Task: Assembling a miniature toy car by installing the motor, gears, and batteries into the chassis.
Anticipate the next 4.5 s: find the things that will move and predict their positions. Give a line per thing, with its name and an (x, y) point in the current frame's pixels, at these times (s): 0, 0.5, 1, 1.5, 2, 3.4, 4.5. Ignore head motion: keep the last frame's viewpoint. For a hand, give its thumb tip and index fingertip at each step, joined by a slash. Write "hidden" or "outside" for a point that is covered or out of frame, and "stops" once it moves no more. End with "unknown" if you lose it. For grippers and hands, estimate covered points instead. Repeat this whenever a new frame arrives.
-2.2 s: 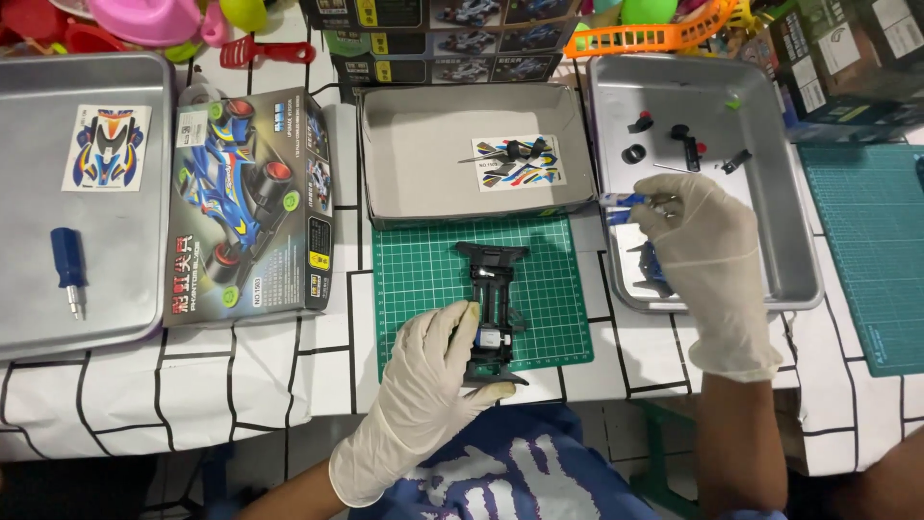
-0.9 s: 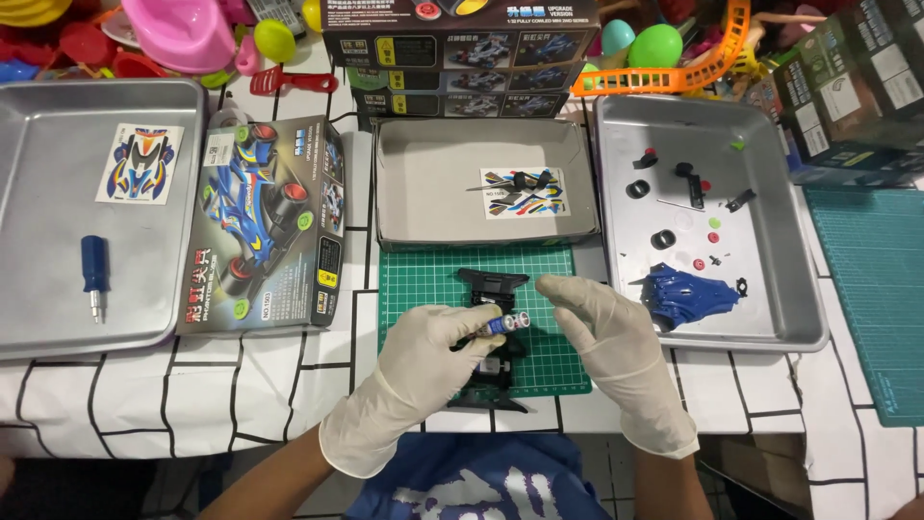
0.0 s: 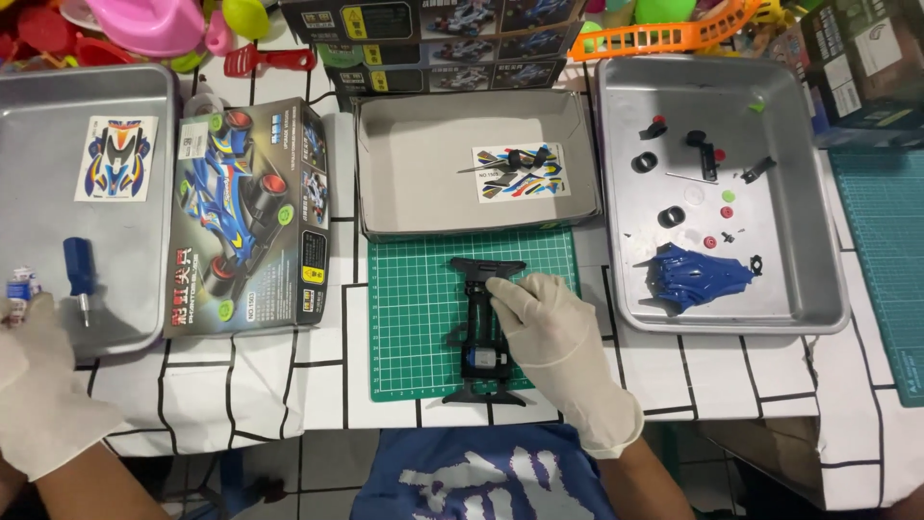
pair of blue and white batteries: (19, 293) (68, 296) stops
left hand: (42, 293)/(21, 304) (91, 311)/(69, 304) (81, 334)/(54, 316) (448, 323)/(451, 304) (480, 297)/(482, 289) (462, 287)/(468, 290) (468, 304)/(466, 274)
right hand: (500, 304)/(492, 286) (485, 295)/(479, 296) (531, 289)/(529, 282) (503, 287)/(501, 272) (492, 288)/(486, 275) (494, 299)/(492, 296) (513, 180)/(513, 177)

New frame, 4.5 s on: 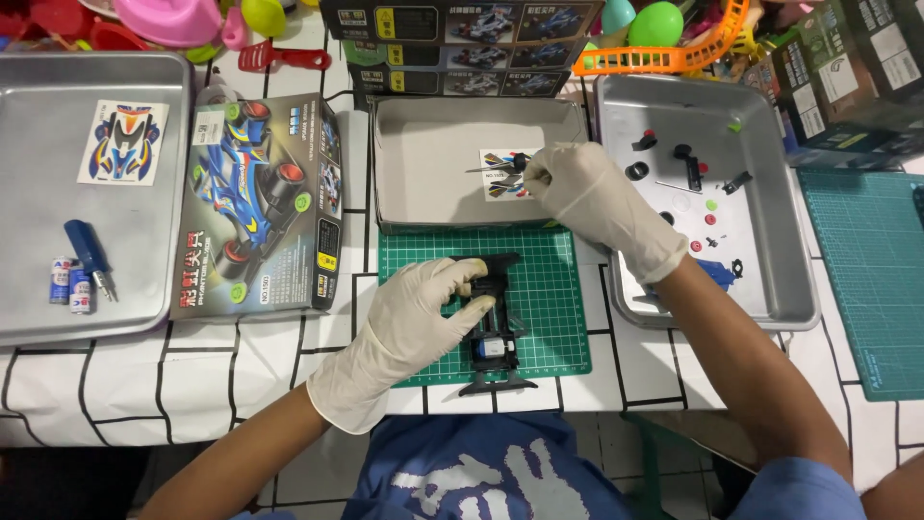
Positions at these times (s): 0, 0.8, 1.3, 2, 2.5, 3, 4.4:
black toy car chassis: (491, 322) (490, 321) (492, 322) (491, 323) (492, 321) (506, 307) (484, 324)
black wheel with metal axle: (517, 163) (517, 163) (517, 164) (563, 181) (558, 217) (557, 279) (582, 344)
left hand: (487, 300)/(485, 272) (487, 297)/(482, 277) (485, 291)/(479, 273) (478, 286)/(474, 266) (473, 287)/(479, 264) (456, 321)/(468, 268) (508, 384)/(461, 286)
right hand: (528, 187)/(527, 184) (539, 168)/(529, 143) (521, 176)/(516, 156) (555, 193)/(559, 166) (549, 234)/(553, 205) (556, 293)/(557, 263) (582, 359)/(582, 327)

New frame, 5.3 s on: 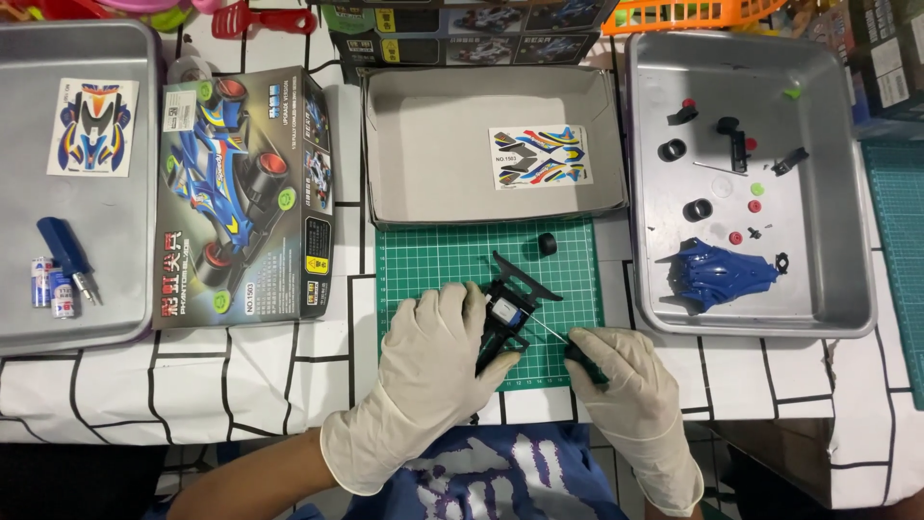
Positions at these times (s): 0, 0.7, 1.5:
black wheel with metal axle: (575, 351) (554, 334) (554, 341)
black wheel without axle: (547, 244) (547, 244) (547, 273)
left hand: (522, 353)/(470, 295) (535, 367)/(469, 281) (506, 334)/(476, 290)
right hand: (572, 353)/(573, 332) (545, 356)/(564, 313) (553, 266)/(562, 242)

